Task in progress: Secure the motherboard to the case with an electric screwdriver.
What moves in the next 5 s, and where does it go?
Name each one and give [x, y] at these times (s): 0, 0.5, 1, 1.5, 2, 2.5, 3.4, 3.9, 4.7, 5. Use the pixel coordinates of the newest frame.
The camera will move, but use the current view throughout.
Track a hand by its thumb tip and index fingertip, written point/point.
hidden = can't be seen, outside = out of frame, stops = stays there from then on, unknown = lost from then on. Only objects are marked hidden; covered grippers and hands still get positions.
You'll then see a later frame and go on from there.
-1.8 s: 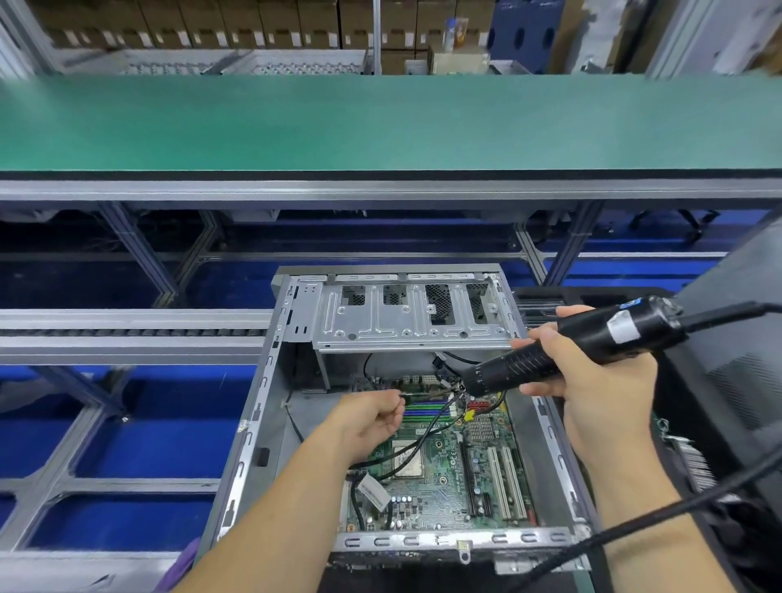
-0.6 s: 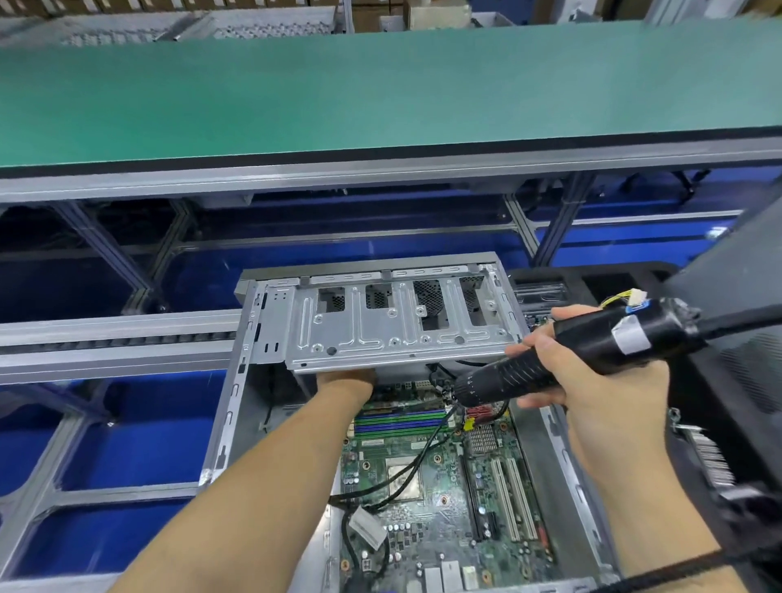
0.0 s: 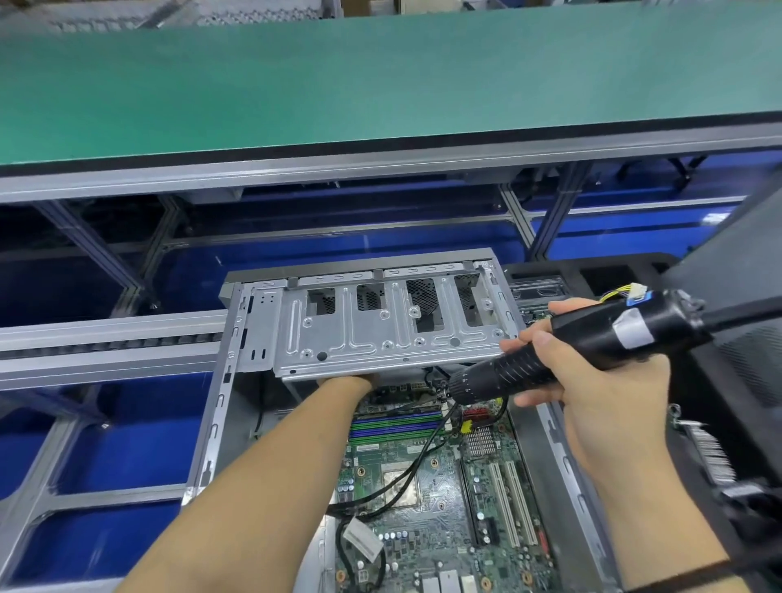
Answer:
black electric screwdriver: [577, 344] [581, 341] [574, 335] [583, 356] [570, 364] [553, 366] [561, 364] [587, 367] [602, 369] [612, 367]
left hand: [325, 356]/[346, 341] [338, 363]/[350, 342] [317, 350]/[359, 360] [349, 401]/[348, 404] [354, 444]/[356, 431] [356, 438]/[365, 425] [343, 432]/[370, 420] [358, 426]/[365, 415] [366, 429]/[370, 418] [375, 431]/[382, 422]
right hand: [530, 337]/[549, 313] [535, 336]/[551, 311] [531, 331]/[547, 309] [535, 342]/[559, 321] [521, 352]/[543, 331] [509, 352]/[530, 334] [514, 349]/[535, 332] [547, 354]/[556, 327] [556, 355]/[568, 333] [560, 351]/[580, 331]

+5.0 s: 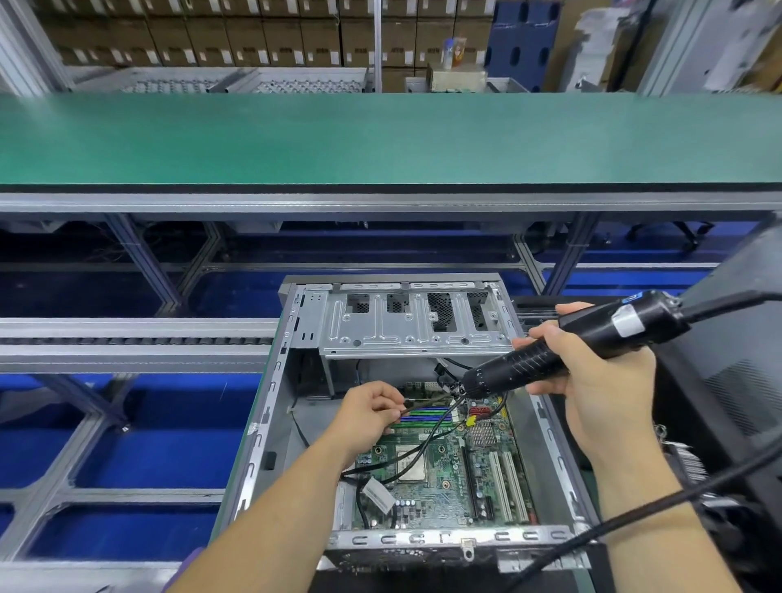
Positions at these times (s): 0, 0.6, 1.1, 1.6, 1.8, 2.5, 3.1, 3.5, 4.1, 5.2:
black electric screwdriver: [577, 341] [592, 332] [637, 308] [573, 326] [572, 326] [548, 325] [527, 323] [515, 322] [559, 339] [566, 347]
black cable bundle: [414, 450] [414, 450] [447, 428] [429, 405] [421, 400] [418, 404] [418, 405] [424, 409] [374, 441] [374, 441]
left hand: [394, 415]/[400, 407] [389, 402]/[400, 403] [449, 436]/[426, 436] [438, 408]/[413, 425] [416, 405]/[402, 424] [415, 409]/[403, 423] [415, 409]/[401, 423] [440, 413]/[412, 422] [473, 417]/[477, 406] [482, 423]/[480, 425]
right hand: [541, 331]/[555, 315] [554, 319]/[573, 305] [597, 302]/[606, 282] [532, 326]/[544, 314] [534, 326]/[544, 312] [513, 325]/[522, 307] unknown

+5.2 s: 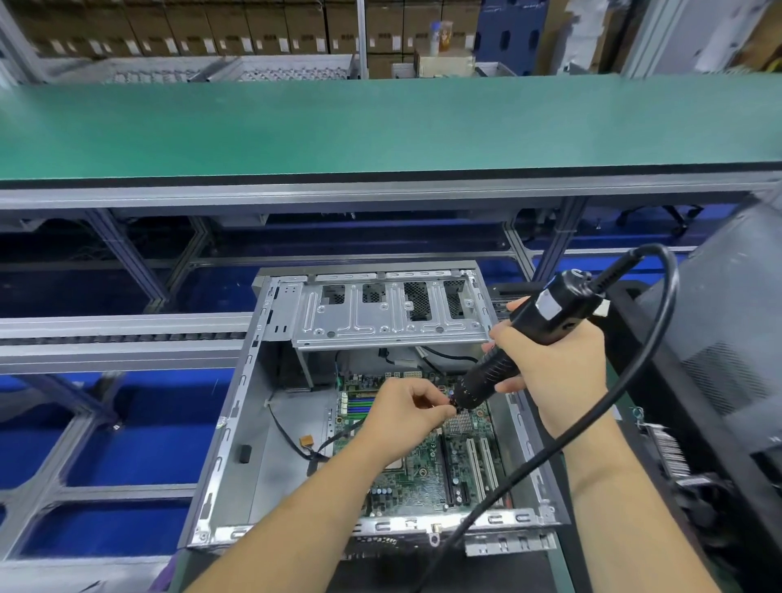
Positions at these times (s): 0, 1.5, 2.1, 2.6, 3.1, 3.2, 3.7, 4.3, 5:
black electric screwdriver: [530, 333] [544, 332] [544, 334] [545, 331] [570, 323] [581, 317] [587, 310] [587, 311] [571, 312]
black cable bundle: [345, 433] [345, 433] [345, 433] [345, 433] [405, 407] [406, 405] [390, 389] [378, 374] [371, 375]
left hand: [455, 410]/[452, 413] [452, 404]/[453, 400] [447, 394]/[448, 395] [433, 381]/[439, 383] [401, 402]/[404, 401] [406, 399]/[408, 397] [376, 386]/[380, 394] [367, 378]/[369, 383] [395, 403]/[400, 403]
right hand: [491, 332]/[506, 314] [504, 329]/[523, 319] [509, 326]/[531, 318] [513, 323]/[535, 316] [536, 313]/[552, 308] [547, 306]/[564, 298] [555, 295]/[572, 286] [554, 298]/[573, 285] [536, 300]/[557, 291]

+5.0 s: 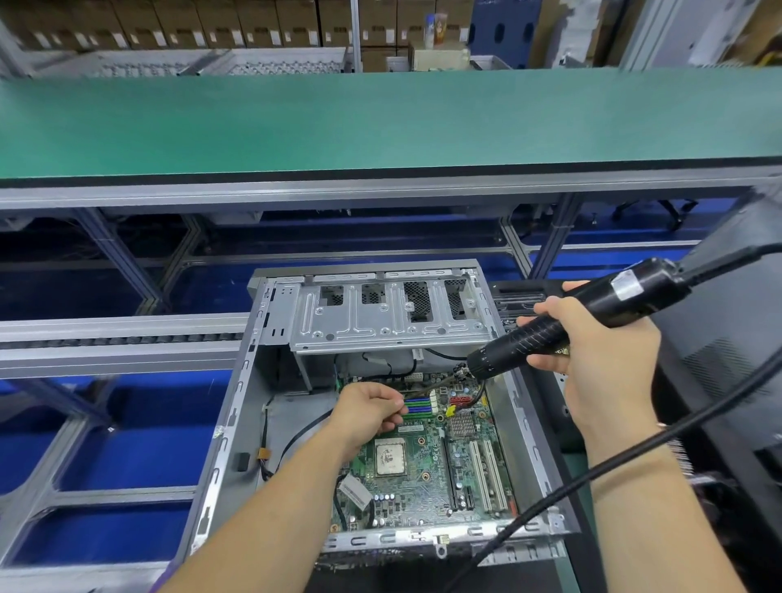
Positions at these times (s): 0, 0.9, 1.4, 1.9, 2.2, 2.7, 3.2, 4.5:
black electric screwdriver: [579, 314] [574, 315] [572, 315] [571, 316] [572, 314] [569, 316] [562, 309] [544, 301]
left hand: [396, 405]/[401, 405] [396, 410]/[399, 403] [397, 408]/[398, 403] [396, 406]/[400, 404] [402, 409]/[405, 408] [402, 415]/[406, 404] [418, 426]/[420, 426] [455, 420]/[459, 418]
right hand: [543, 302]/[564, 293] [538, 304]/[557, 292] [536, 301]/[554, 290] [534, 305]/[546, 289] [533, 306]/[543, 288] [528, 309]/[543, 291] [519, 310]/[527, 285] [503, 305]/[516, 296]

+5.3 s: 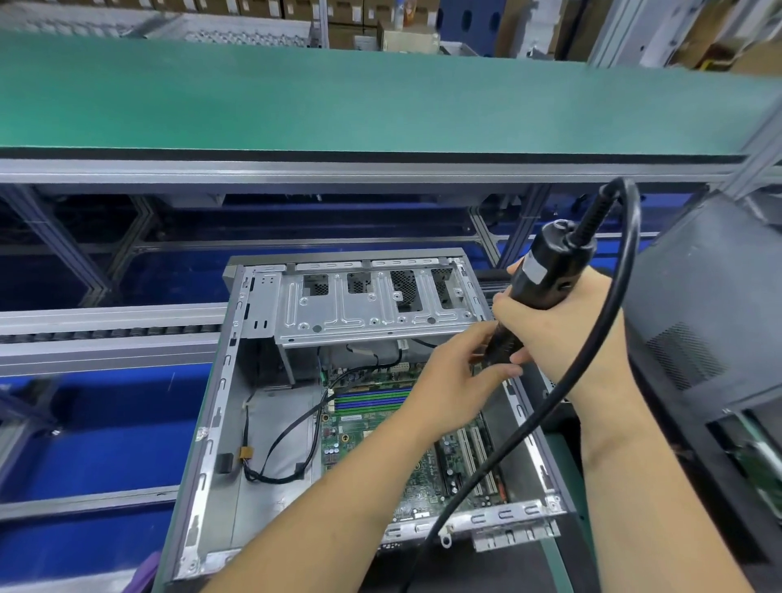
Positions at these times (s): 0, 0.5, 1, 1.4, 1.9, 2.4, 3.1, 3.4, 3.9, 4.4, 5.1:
black electric screwdriver: [538, 287] [529, 299] [529, 300] [531, 302] [531, 301] [540, 308] [550, 304] [548, 303] [550, 298] [562, 296] [562, 290]
left hand: [517, 360]/[513, 330] [431, 383]/[456, 362] [436, 426]/[446, 413] [487, 408]/[478, 382] [485, 383]/[486, 376] [483, 394]/[476, 398] [424, 421]/[432, 408] [429, 424]/[438, 406] [433, 418]/[432, 417] [430, 409]/[433, 407] [430, 406]/[435, 414]
right hand: [500, 303]/[513, 284] [484, 309]/[498, 283] [483, 307]/[498, 297] [488, 304]/[499, 294] [487, 309]/[500, 290] [492, 316]/[504, 296] [506, 311]/[513, 288] [502, 307]/[511, 281] [504, 304]/[513, 279] [512, 298]/[524, 272] [513, 292]/[524, 267]

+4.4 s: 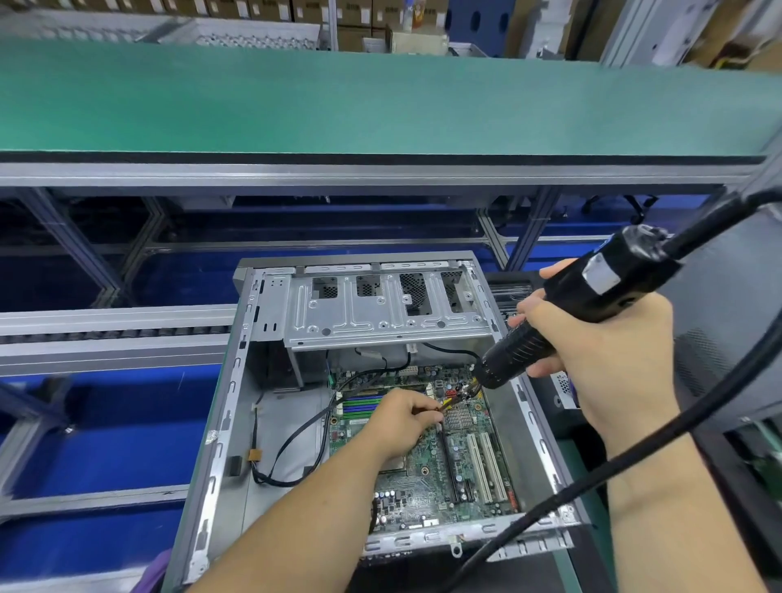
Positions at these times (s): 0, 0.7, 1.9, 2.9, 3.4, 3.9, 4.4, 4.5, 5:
black electric screwdriver: [578, 302] [578, 296] [574, 298] [546, 308] [529, 308] [521, 302] [518, 305] stops
black cable with yellow connector: [464, 397] [464, 397] [464, 397] [465, 397] [468, 377] [447, 370] stops
left hand: [439, 414]/[442, 412] [439, 411]/[444, 419] [450, 417]/[446, 414] [453, 436]/[452, 411] [459, 428]/[460, 382] [440, 419]/[436, 382] stops
right hand: [525, 304]/[538, 277] [526, 298]/[538, 273] [518, 302]/[526, 273] [495, 316]/[506, 298] [485, 313]/[498, 299] [480, 314]/[494, 305] [475, 317]/[491, 305] stops

